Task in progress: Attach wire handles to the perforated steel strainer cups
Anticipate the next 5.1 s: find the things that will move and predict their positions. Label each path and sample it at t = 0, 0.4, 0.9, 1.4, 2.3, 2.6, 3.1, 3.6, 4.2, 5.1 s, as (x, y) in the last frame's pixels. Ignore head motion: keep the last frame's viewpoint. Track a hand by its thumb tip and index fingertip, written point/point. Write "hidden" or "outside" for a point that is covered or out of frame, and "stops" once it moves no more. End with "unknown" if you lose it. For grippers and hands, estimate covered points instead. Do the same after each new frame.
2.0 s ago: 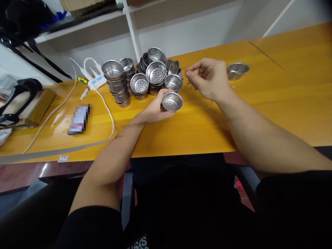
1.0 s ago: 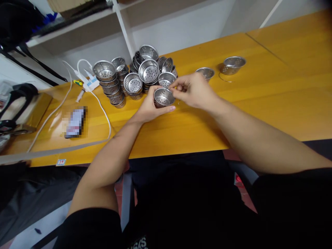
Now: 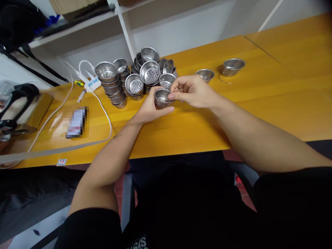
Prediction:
perforated steel strainer cup: (163, 98) (163, 98) (162, 98) (162, 95) (163, 98) (164, 98) (105, 40) hidden hidden (116, 59)
perforated steel strainer cup: (232, 67) (232, 67) (232, 67) (232, 67) (232, 67) (232, 67) (232, 67) (232, 67) (232, 67) (215, 64)
left hand: (173, 110)/(164, 90) (170, 110)/(164, 90) (170, 110)/(163, 90) (169, 107)/(161, 86) (170, 110)/(165, 89) (169, 109)/(166, 90) (110, 55)/(96, 34) unknown
right hand: (165, 103)/(172, 96) (162, 105)/(171, 98) (164, 104)/(170, 99) (167, 98)/(170, 95) (172, 87)/(171, 83) (181, 75)/(176, 80) (177, 74)/(176, 82) (176, 75)/(176, 84) (174, 75)/(178, 83) unknown

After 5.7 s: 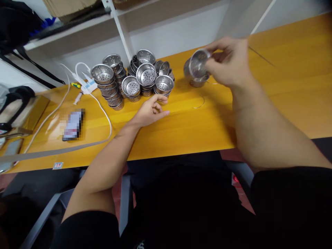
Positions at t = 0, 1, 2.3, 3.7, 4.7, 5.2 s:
perforated steel strainer cup: (200, 64) (165, 103) (165, 103) (161, 101) (158, 101) (158, 100)
thin curved wire handle: (212, 83) (214, 83) hidden (165, 94) (163, 101) (162, 100)
left hand: (169, 115)/(166, 102) (172, 116)/(166, 96) (172, 116)/(167, 94) (172, 113)/(160, 92) stops
right hand: (193, 65)/(200, 57) (214, 81)/(214, 80) unknown

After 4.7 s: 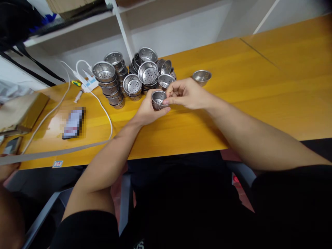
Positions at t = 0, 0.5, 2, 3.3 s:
perforated steel strainer cup: (160, 100) (160, 99) (97, 59) (102, 68)
left hand: (168, 110)/(162, 92) (167, 110)/(162, 91) (113, 78)/(75, 48) (117, 80)/(101, 58)
right hand: (162, 108)/(168, 100) (162, 107)/(168, 100) (167, 89)/(172, 85) (166, 91)/(172, 89)

